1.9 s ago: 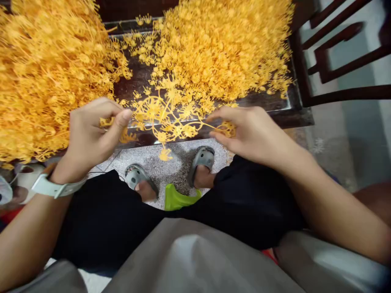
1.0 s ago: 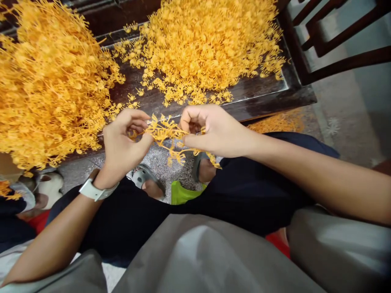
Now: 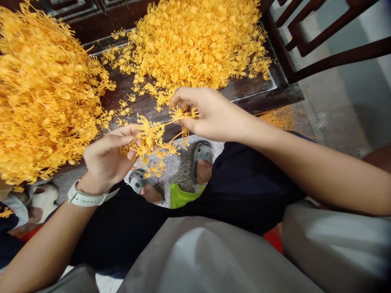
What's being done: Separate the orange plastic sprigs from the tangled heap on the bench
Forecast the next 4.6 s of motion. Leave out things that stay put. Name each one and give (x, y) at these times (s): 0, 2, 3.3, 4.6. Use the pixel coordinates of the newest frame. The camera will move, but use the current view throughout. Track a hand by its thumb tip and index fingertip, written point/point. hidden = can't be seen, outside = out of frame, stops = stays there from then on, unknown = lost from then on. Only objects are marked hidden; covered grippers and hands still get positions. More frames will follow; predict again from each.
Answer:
orange plastic sprig: (155, 138) (152, 118) (170, 154) (147, 144)
left hand: (133, 140)/(139, 144) (151, 140)/(151, 135) (166, 158)/(157, 159) (143, 155)/(127, 166)
right hand: (172, 125)/(170, 112) (165, 106)/(177, 106) (162, 155)/(181, 152) (204, 126)/(221, 115)

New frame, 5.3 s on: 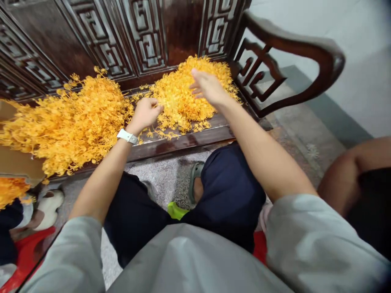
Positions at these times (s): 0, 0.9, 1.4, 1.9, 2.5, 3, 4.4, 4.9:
orange plastic sprig: (158, 124) (164, 115) (148, 102) (153, 103) (144, 122) (148, 131) (149, 113) (149, 125)
left hand: (160, 107)/(153, 111) (166, 90)/(159, 98) (167, 97)/(160, 102) (151, 92)/(151, 106) (142, 100)/(144, 103) (153, 103)/(154, 105) (150, 99)/(150, 108) (152, 100)/(153, 106)

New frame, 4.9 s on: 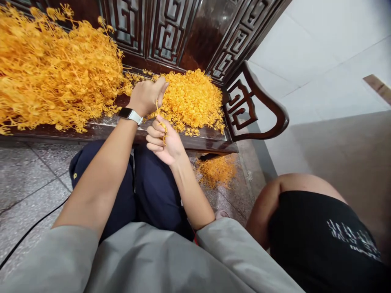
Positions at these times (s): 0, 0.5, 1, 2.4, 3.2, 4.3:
orange plastic sprig: (158, 109) (126, 94) (145, 103) (137, 87) (156, 113) (147, 114)
left hand: (167, 87)/(163, 93) (126, 52)/(126, 74) (148, 70)/(145, 85) (151, 54)/(161, 77) (149, 52)/(166, 78) (144, 48)/(154, 76)
right hand: (159, 108)/(164, 131) (154, 251)/(165, 229) (184, 105)/(179, 105) (184, 118)/(183, 117) (168, 99)/(167, 104) (155, 113)/(160, 107)

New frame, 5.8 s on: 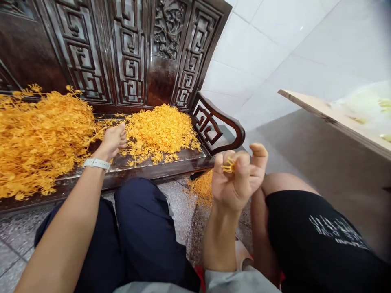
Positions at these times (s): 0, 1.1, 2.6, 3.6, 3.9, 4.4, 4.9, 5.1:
orange plastic sprig: (124, 142) (125, 149) (136, 153) (121, 146) (122, 130) (130, 135) (123, 139) (114, 142)
left hand: (129, 124)/(121, 136) (122, 119)/(121, 132) (146, 138)/(142, 146) (128, 121)/(130, 134) (128, 121)/(127, 131) (130, 122)/(134, 132) (114, 116)/(120, 129) (113, 120)/(116, 132)
right hand: (236, 159)/(241, 155) (160, 179)/(154, 185) (176, 128)/(170, 139) (179, 109)/(176, 111) (153, 139)/(147, 145) (146, 145)/(147, 144) (143, 159)/(141, 166) (122, 183)/(125, 190)

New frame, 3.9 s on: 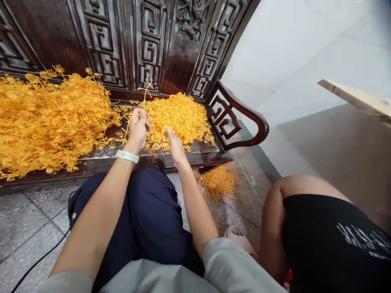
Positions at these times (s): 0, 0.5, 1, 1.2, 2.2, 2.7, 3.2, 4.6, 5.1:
orange plastic sprig: (140, 114) (148, 119) (140, 123) (133, 125) (116, 120) (124, 122) (146, 125) (130, 130) (126, 127)
left hand: (147, 104)/(145, 115) (150, 104)/(151, 116) (134, 98)/(138, 113) (131, 102)/(134, 115) (101, 102)/(110, 110) (121, 102)/(122, 115) (150, 107)/(149, 118) (123, 110)/(127, 116) (123, 112)/(122, 119)
right hand: (171, 125)/(163, 132) (163, 131)/(163, 130) (161, 144)/(158, 152) (141, 165)/(141, 173) (133, 231)/(134, 234) (163, 119)/(164, 119) (154, 123)/(158, 126) (170, 131)/(176, 138) (177, 122)/(183, 118)

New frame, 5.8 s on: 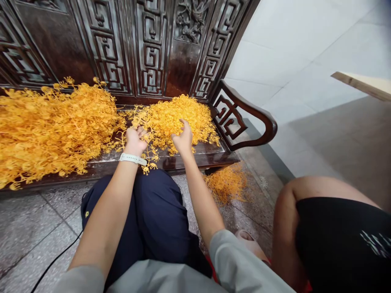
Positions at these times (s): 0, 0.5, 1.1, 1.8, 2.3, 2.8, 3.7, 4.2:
orange plastic sprig: (141, 137) (144, 135) (120, 129) (140, 139) (115, 127) (119, 129) (126, 132) (136, 138)
left hand: (138, 125)/(136, 126) (142, 121)/(141, 125) (109, 110)/(113, 118) (148, 117)/(145, 127) (100, 109)/(109, 116) unknown
right hand: (173, 134)/(176, 122) (155, 135)/(155, 139) (201, 141)/(200, 128) (147, 146)/(145, 145) (165, 204)/(159, 211) (159, 145)/(160, 142) (168, 201)/(159, 203) (151, 154)/(155, 147)

